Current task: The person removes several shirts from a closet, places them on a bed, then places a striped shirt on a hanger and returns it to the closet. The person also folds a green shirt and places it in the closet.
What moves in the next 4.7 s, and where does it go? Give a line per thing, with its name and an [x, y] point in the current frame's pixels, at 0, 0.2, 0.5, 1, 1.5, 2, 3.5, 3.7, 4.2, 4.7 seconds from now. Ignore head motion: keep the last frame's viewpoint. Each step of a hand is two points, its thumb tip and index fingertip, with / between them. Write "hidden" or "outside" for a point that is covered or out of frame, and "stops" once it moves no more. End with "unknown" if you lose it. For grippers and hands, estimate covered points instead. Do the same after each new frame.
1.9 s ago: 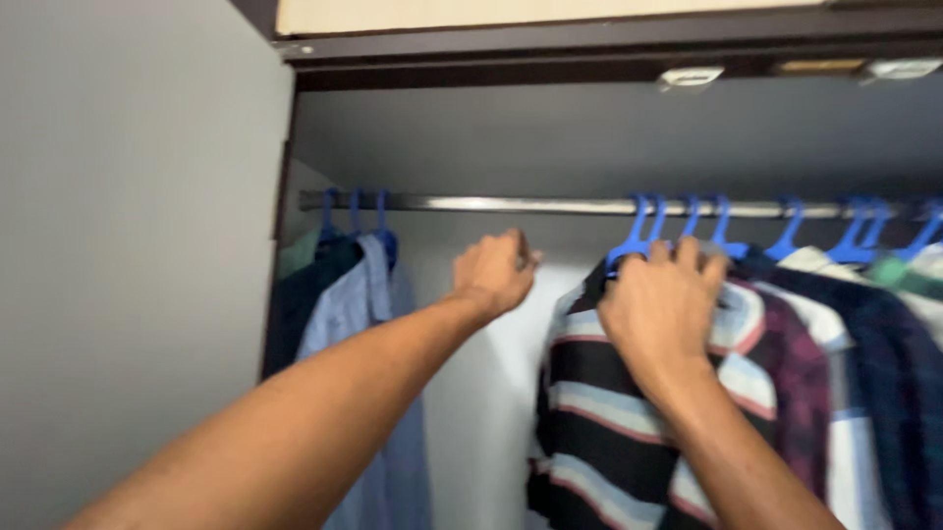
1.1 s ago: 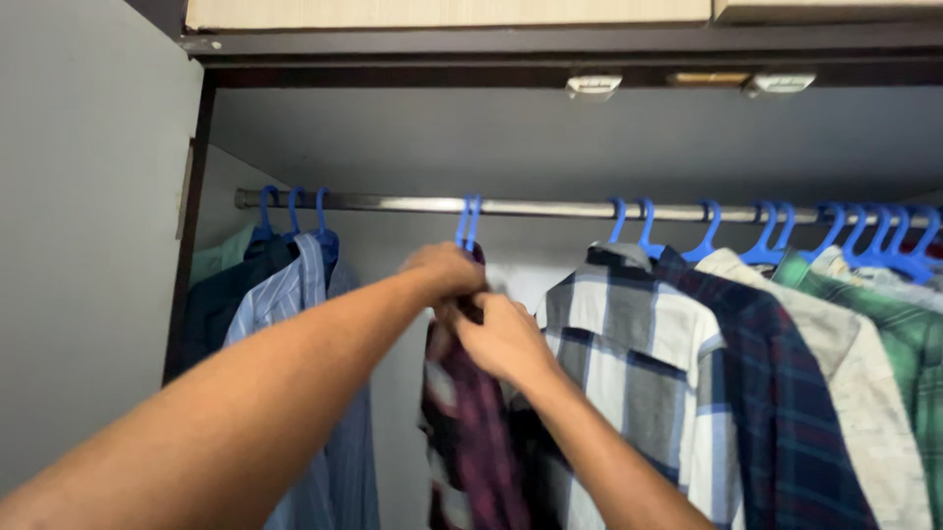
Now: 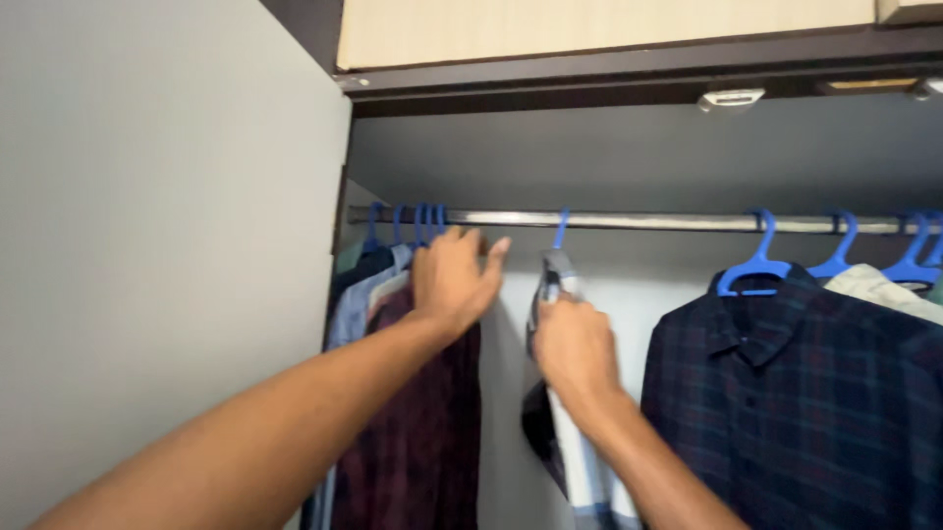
maroon plaid shirt: [420, 434] [379, 319] stops
white and grey checked shirt: [578, 427] [461, 435] [435, 318] [435, 318] [435, 288] [391, 281] [404, 329] stops
navy plaid shirt: [803, 412] [803, 412] [701, 417] [655, 404] [504, 354] stops
cream printed shirt: [884, 291] [884, 291] [884, 291] [884, 291] [800, 391] [711, 389] [510, 413] stops
green plaid shirt: [877, 290] [877, 290] [877, 290] [877, 290] [877, 290] [877, 290] [716, 440] [637, 432] outside outside
left hand: [502, 249]/[479, 254] [510, 238]/[489, 258] [577, 247]/[553, 259] [680, 262]/[612, 272] [464, 278]/[465, 272] [436, 269]/[434, 260] [629, 272]/[603, 296] [574, 271]/[544, 301] [628, 253]/[603, 289] outside
right hand: [546, 309]/[553, 322] [458, 329]/[467, 325] [674, 294]/[720, 287] [653, 306]/[660, 312] [672, 310]/[691, 303] [723, 309]/[739, 322] [656, 315]/[665, 328] [578, 304]/[586, 313] [704, 301]/[695, 333] outside

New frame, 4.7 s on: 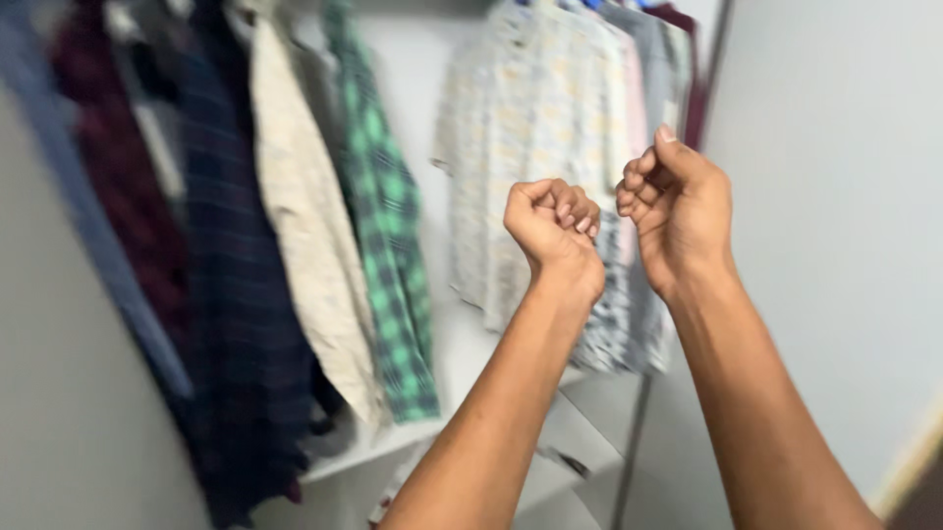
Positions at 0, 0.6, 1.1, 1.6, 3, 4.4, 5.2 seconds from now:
left hand: [544, 179]/[553, 210] outside unknown
right hand: [669, 129]/[652, 164] outside unknown

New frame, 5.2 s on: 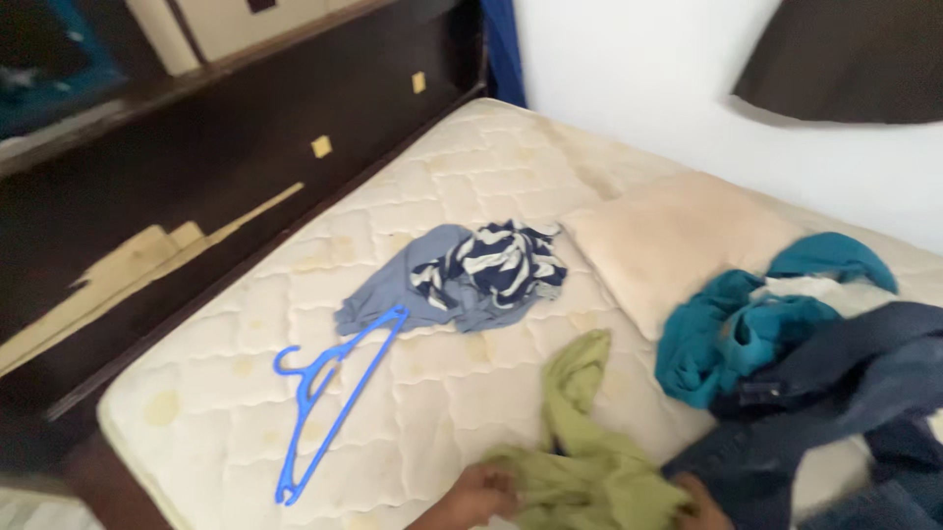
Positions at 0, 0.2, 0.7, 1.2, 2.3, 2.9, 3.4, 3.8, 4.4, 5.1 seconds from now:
olive green shirt: [589, 464] [588, 468] [564, 451] outside stops
navy and white striped T-shirt: [494, 266] [494, 266] [494, 266] [496, 273] [682, 464] outside outside outside outside outside
blue plastic hanger: [332, 395] [332, 395] [332, 395] [367, 402] [430, 480] outside hidden hidden hidden hidden
left hand: [507, 493]/[502, 467] [433, 427]/[405, 406] [391, 431]/[365, 397] [383, 419]/[363, 379] [447, 487]/[434, 466] outside outside outside outside outside
right hand: [523, 507]/[517, 480] [525, 504]/[523, 474] [559, 454]/[565, 427] [490, 355]/[491, 323] [768, 492]/[773, 468] outside outside outside outside unknown

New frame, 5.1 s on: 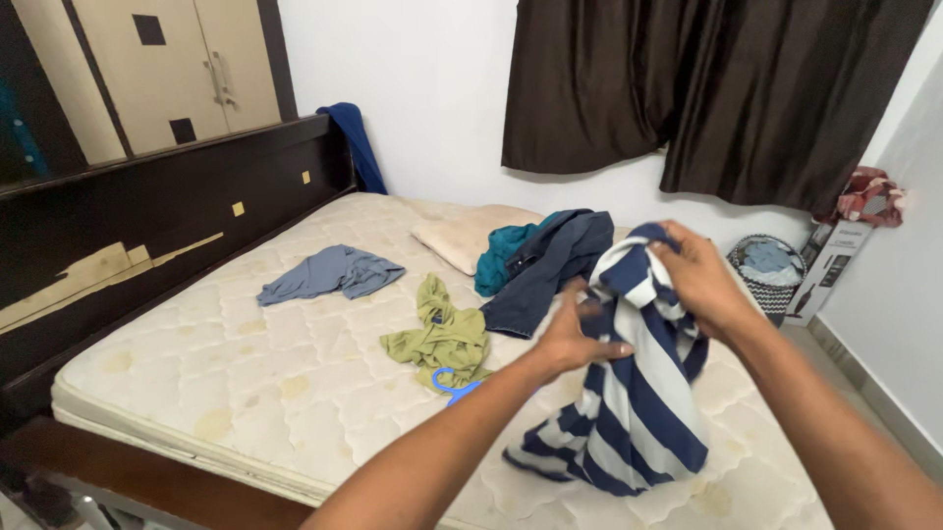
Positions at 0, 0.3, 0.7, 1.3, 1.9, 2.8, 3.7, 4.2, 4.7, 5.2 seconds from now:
navy and white striped T-shirt: [631, 375] [642, 366] [638, 344] [625, 356] [614, 322] [495, 400] [402, 439] [441, 440] [454, 429] [509, 401]
blue plastic hanger: [457, 389] [457, 389] [457, 389] [457, 389] [457, 389] [457, 389] [491, 399] [555, 407] [631, 400] [734, 464]
left hand: [625, 351]/[582, 286] [586, 364]/[572, 347] [500, 271]/[506, 258] [462, 238]/[467, 224] [427, 211]/[429, 199] [448, 296]/[453, 272] [369, 415]/[363, 386] [413, 435]/[405, 419] [473, 356]/[472, 349] [522, 309]/[524, 302]
right hand: [652, 242]/[634, 242] [688, 236]/[702, 223] [833, 249]/[819, 213] [887, 264]/[874, 241] [878, 243]/[876, 218] [545, 283]/[539, 270] [518, 424]/[503, 407] [601, 429]/[598, 423] [639, 421]/[664, 398] [582, 320]/[570, 302]

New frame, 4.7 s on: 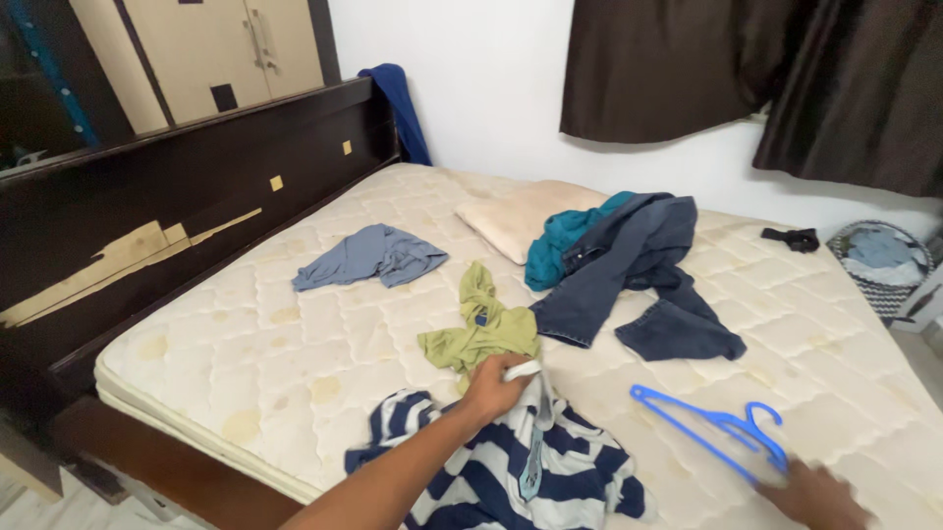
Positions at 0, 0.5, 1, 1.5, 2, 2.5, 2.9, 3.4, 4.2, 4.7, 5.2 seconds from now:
navy and white striped T-shirt: [508, 464] [585, 451] [693, 444] [695, 429] [698, 465] [619, 470] [608, 499] [605, 519] [627, 521] [608, 518] [606, 518]
blue plastic hanger: [722, 430] outside outside outside outside outside outside [724, 434] [790, 423] [681, 388] [641, 379]
left hand: [533, 376]/[531, 366] [606, 335]/[608, 324] [553, 322]/[549, 316] [541, 250]/[536, 250] [542, 303]/[505, 313] [536, 350]/[524, 343] [521, 406]/[536, 401] [522, 445]/[537, 415] [532, 386]/[531, 382] [544, 379]/[543, 379] [516, 365]/[512, 364]
right hand: [735, 460]/[767, 432] [686, 349]/[668, 324] [888, 360]/[876, 339] [929, 341]/[886, 318] [915, 403]/[914, 409] [732, 390]/[749, 395] [696, 416]/[703, 413] [779, 477]/[784, 463] [834, 434]/[840, 423] [692, 381]/[690, 366] [663, 372]/[663, 361]

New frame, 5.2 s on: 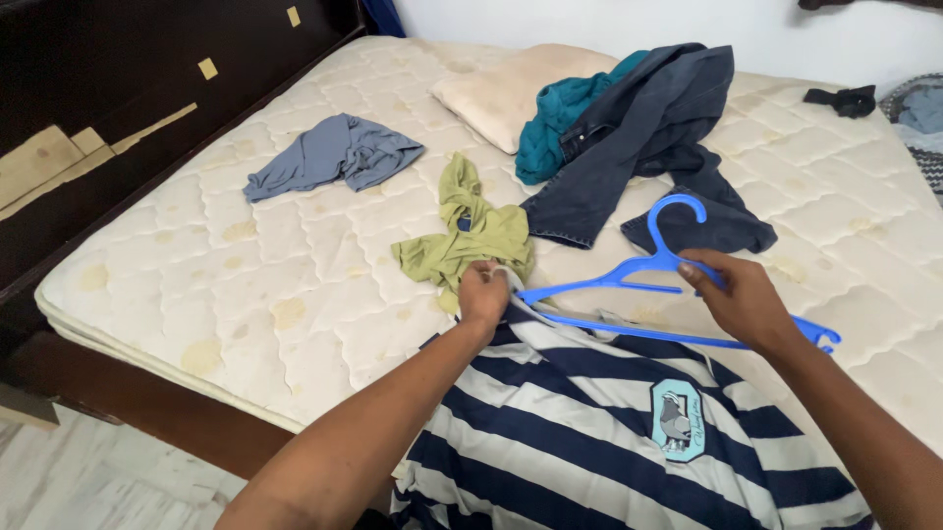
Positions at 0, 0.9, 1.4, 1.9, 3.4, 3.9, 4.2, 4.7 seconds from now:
navy and white striped T-shirt: [604, 427] [573, 434] [574, 436] [609, 423] [570, 439] [564, 431] [639, 411] [771, 422]
blue plastic hanger: [666, 290] [633, 297] [616, 308] [619, 324] [547, 357] [626, 382] outside hidden
left hand: [504, 270]/[500, 269] [571, 294]/[556, 298] [556, 290]/[545, 291] [555, 323]/[561, 293] [540, 303]/[533, 298] [511, 236]/[510, 228] [556, 207]/[552, 187] [680, 98]/[653, 112]
right hand: [681, 271]/[681, 258] [637, 266]/[636, 252] [632, 379]/[600, 347] [754, 327]/[758, 309] [547, 305]/[556, 276] [617, 258]/[612, 260] [776, 101]/[757, 119] outside

